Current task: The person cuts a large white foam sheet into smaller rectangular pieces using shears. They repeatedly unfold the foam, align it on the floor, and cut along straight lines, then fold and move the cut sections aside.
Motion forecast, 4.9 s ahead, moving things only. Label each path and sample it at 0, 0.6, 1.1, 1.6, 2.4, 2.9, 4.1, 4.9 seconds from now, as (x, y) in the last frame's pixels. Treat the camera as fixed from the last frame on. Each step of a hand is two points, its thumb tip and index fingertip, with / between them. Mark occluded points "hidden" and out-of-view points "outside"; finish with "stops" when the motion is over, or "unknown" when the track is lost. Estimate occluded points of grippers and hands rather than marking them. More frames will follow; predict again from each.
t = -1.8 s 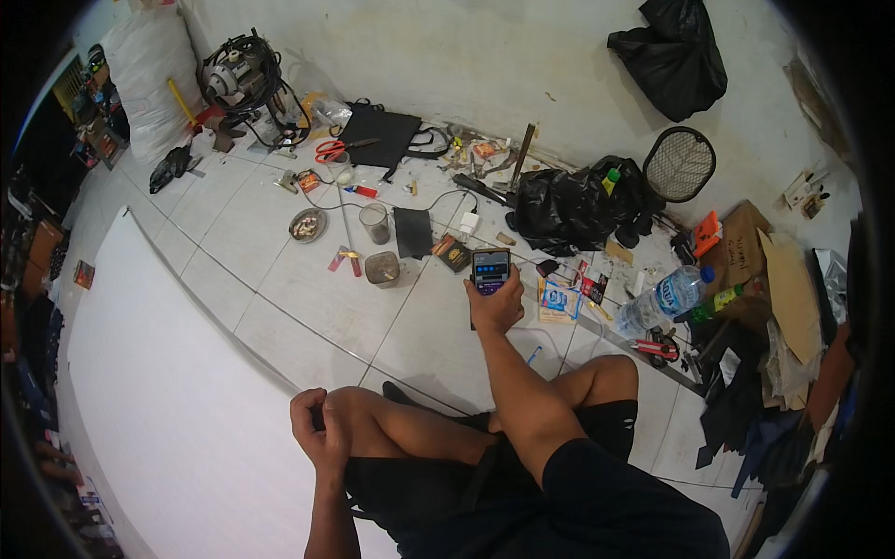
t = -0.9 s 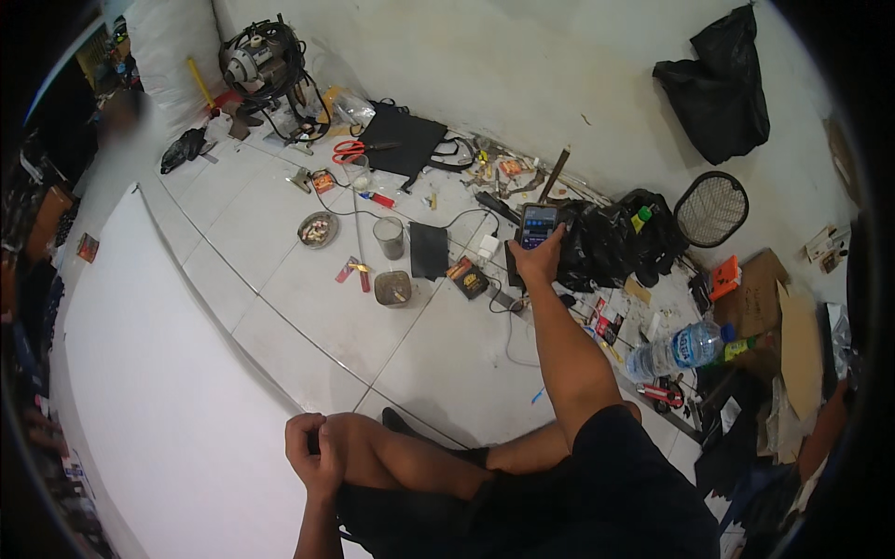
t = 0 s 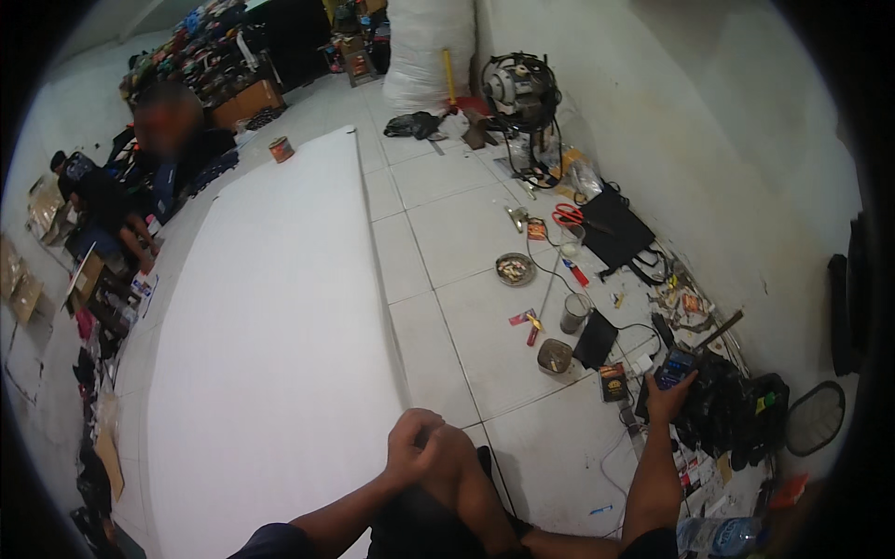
black smartphone: (675, 368) (652, 396) stops
flat stack of white foam sheets: (273, 328) (273, 328) (273, 328) (273, 328) outside outside (285, 535) (285, 535)
left hand: (440, 431)/(436, 425) (352, 506)/(325, 489) (362, 511)/(337, 494) (358, 502)/(331, 485) outside outside outside unknown
right hand: (654, 376)/(699, 368) (635, 389)/(646, 368) (389, 357)/(400, 337) (411, 384)/(434, 375) (389, 358)/(396, 355) (394, 340)/(403, 344) (418, 355)/(409, 330) unknown

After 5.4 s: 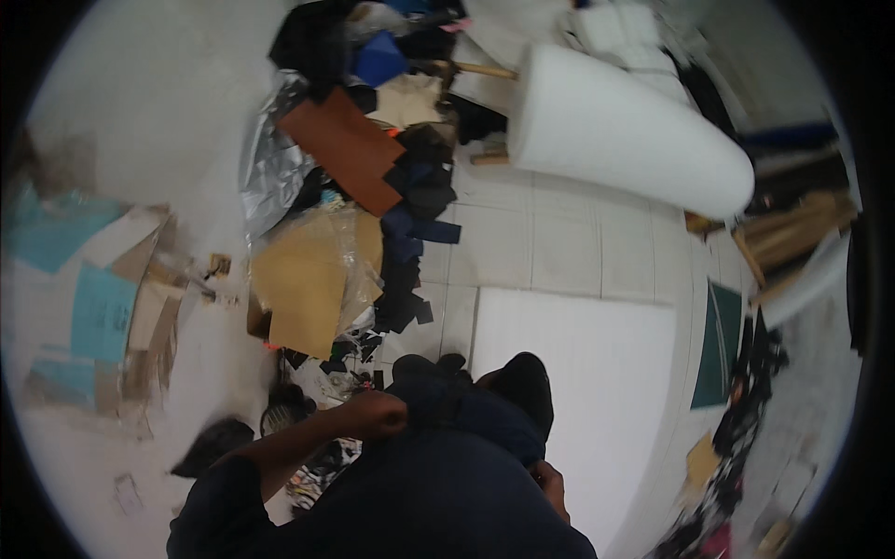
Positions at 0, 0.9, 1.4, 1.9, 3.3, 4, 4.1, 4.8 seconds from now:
red utility knife: hidden hidden hidden (389, 390) (370, 401) (379, 396) stops
large black shears: hidden hidden hidden hidden (357, 387) (356, 385) (359, 382) (407, 342)
left hand: (402, 427)/(396, 422) (521, 366)/(519, 373) (563, 320)/(561, 327) (644, 312)/(642, 311) (410, 320)/(408, 324) (407, 321)/(406, 322) (408, 321)/(407, 322) (465, 295)/(463, 296)
right hand: (522, 479)/(528, 477) (617, 183)/(617, 179) (569, 167)/(566, 162) (478, 197)/(473, 193) (368, 380)/(358, 381) (361, 378)/(352, 382) (362, 375)/(351, 376) (401, 325)/(395, 328)

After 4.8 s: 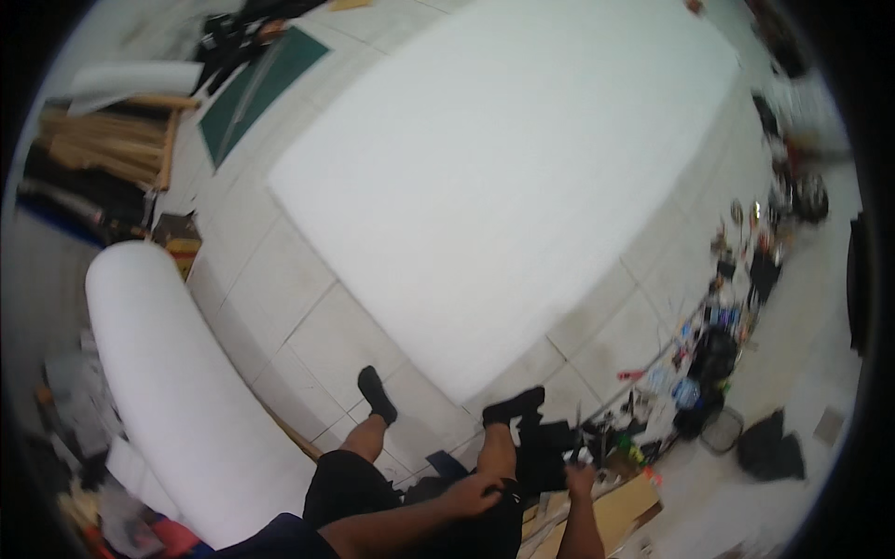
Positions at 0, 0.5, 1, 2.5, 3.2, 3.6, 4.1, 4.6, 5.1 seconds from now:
flat stack of white foam sheets: (510, 175) (510, 175) (510, 175) (510, 175) (348, 143) (345, 138) (358, 137) (366, 137) (390, 117)
large black shears: (578, 450) (496, 436) hidden (219, 212) (230, 209) stops
left hand: (499, 498)/(499, 488) (192, 403)/(197, 404) (175, 266)/(185, 270) (306, 124)/(309, 126) (320, 134)/(328, 141) (320, 133)/(326, 141) (324, 143)/(332, 147) stops
right hand: (567, 466)/(573, 464) (497, 458)/(513, 456) (345, 378)/(357, 384) (211, 202)/(214, 213) (284, 194)/(287, 207) (280, 190)/(280, 211) (279, 194)/(280, 212) (284, 202)/(285, 221) (284, 201)/(289, 214)

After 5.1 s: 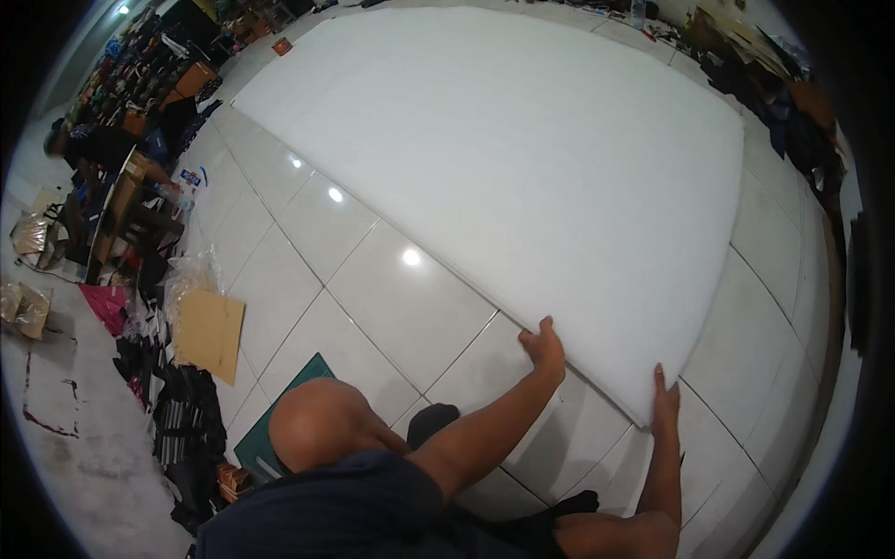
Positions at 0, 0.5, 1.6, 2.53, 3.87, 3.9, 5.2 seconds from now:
flat stack of white foam sheets: (517, 168) (543, 185) (550, 190) (511, 147) (594, 200) (593, 191) (665, 66)
large black shears: (680, 485) (680, 485) (680, 485) (680, 485) (636, 498) (638, 493) (632, 514)
left hand: (547, 319)/(532, 331) (550, 318)/(537, 335) (545, 322)/(535, 329) (549, 323)/(537, 338) (510, 311)/(513, 322) (508, 317)/(516, 327) (322, 462)/(316, 440)
right hand: (660, 369)/(665, 370) (643, 393)/(664, 385) (638, 398)/(653, 391) (638, 399)/(663, 386) (630, 504)/(635, 503) (623, 511)/(638, 504) unknown

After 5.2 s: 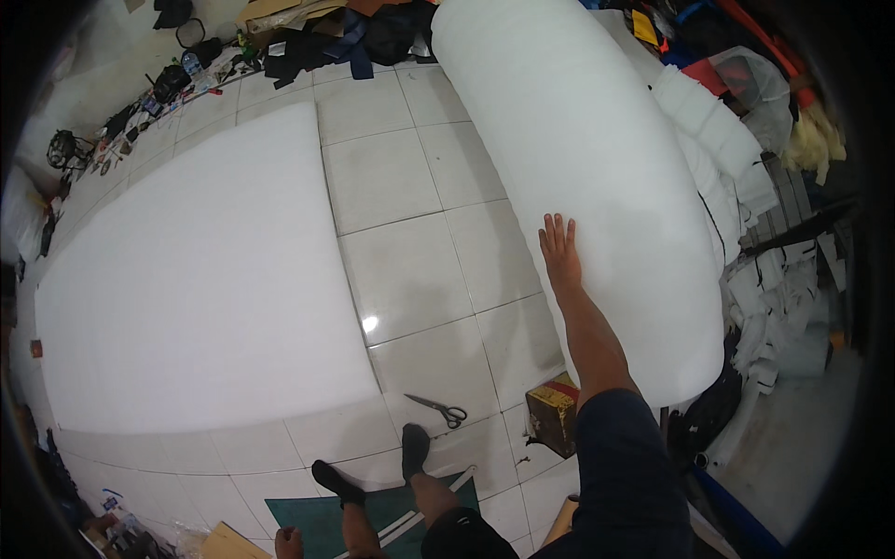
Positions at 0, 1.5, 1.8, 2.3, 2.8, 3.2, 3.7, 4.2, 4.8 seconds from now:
large white foam roll: (601, 196) (661, 242) (624, 211) (512, 208) (431, 265) (499, 294) (531, 242) (490, 174) (354, 151)
left hand: (297, 530)/(292, 527) (458, 293)/(493, 333) (306, 135)/(306, 136) (51, 289)/(63, 275) (34, 372)/(41, 361) unknown
right hand: (554, 256)/(542, 230) (490, 372)/(473, 355) (427, 491)/(419, 454) (552, 471)/(548, 473) (664, 405)/(644, 408) (715, 361)/(683, 355) (705, 327)/(678, 330) (727, 257)/(745, 249) (110, 352)/(116, 335)

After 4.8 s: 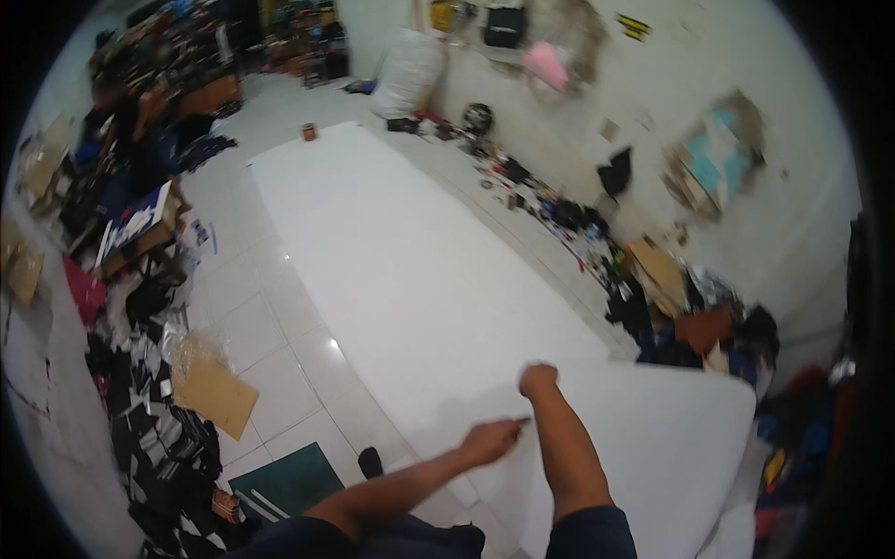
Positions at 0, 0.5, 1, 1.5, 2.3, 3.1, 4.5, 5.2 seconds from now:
large white foam roll: (643, 454) (644, 404) (579, 293) (486, 209) (320, 125) (326, 108) (316, 120) (330, 120)
left hand: (519, 436)/(521, 426) (253, 332)/(252, 333) (195, 365)/(195, 369) (179, 209)/(178, 214) (204, 158)/(202, 162) (256, 99)/(257, 100) (322, 119)/(323, 129) (331, 118)/(337, 122)
right hand: (523, 382)/(528, 379) (568, 398)/(566, 401) (531, 261)/(539, 271) (428, 180)/(433, 187) (323, 116)/(325, 121) (311, 106)/(310, 111) (279, 131)/(280, 134) (281, 138)/(279, 138)

